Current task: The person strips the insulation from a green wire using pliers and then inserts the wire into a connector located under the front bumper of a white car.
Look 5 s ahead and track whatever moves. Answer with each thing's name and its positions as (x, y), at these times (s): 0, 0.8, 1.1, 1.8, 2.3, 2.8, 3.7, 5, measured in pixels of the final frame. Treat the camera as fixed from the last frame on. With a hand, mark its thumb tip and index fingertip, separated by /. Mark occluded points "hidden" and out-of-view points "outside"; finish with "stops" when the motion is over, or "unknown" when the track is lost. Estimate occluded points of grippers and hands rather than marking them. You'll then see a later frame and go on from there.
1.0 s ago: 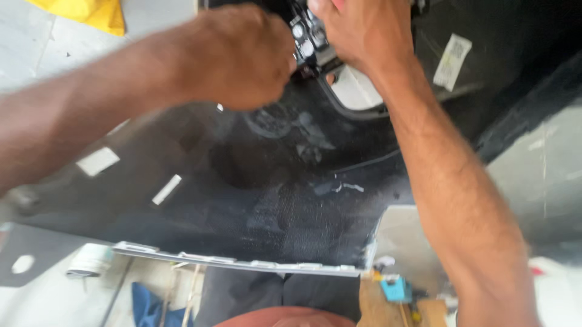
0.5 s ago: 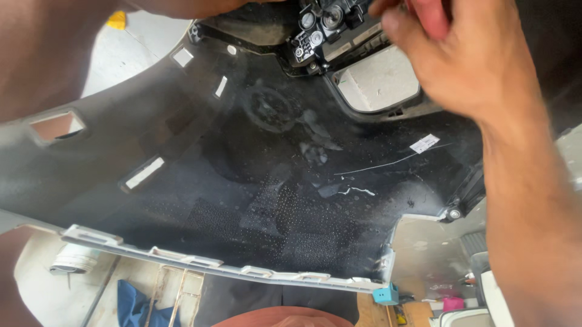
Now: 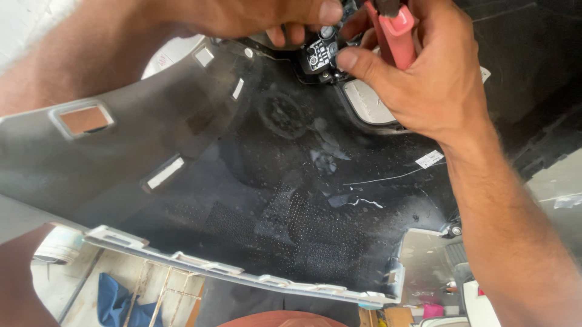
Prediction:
pliers with pink handles: (393, 16) (386, 30) (386, 25) (399, 93) (359, 74) (364, 67) (356, 59) (362, 97)
green wire: hidden (323, 35) (327, 33) (309, 20) outside (330, 12) (323, 32) (339, 24)
small white connector plug: hidden (255, 10) (253, 16) (272, 28) (284, 37) (293, 38) (308, 39) hidden
left hand: (333, 0)/(322, 27) (295, 29)/(287, 36) (295, 28)/(295, 36) (280, 17)/(293, 30) (299, 23)/(303, 39) (324, 8)/(321, 35) (316, 59)/(318, 57) (105, 244)/(95, 244)
right hand: (348, 58)/(371, 21) (357, 36)/(367, 15) (355, 29)/(369, 13) (381, 121)/(384, 129) (346, 102)/(340, 96) (348, 101)/(344, 94) (332, 76)/(347, 64) (357, 121)/(350, 79)

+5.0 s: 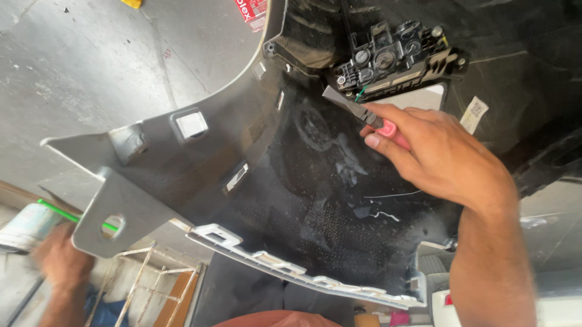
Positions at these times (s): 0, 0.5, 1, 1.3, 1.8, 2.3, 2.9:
pliers with pink handles: (375, 122) (450, 112) (426, 60) (443, 55) (453, 46) (424, 45) (459, 51)
left hand: (94, 234)/(83, 234) (95, 111)/(92, 99) (355, 71)/(347, 44) (402, 58)/(401, 54) (423, 40)/(430, 48) (402, 18)/(396, 11) outside
right hand: (369, 142)/(365, 105) (415, 126)/(423, 94) (393, 74)/(415, 54) (405, 65)/(429, 49) (411, 67)/(438, 48) (392, 49)/(418, 26) (435, 64)/(460, 27)

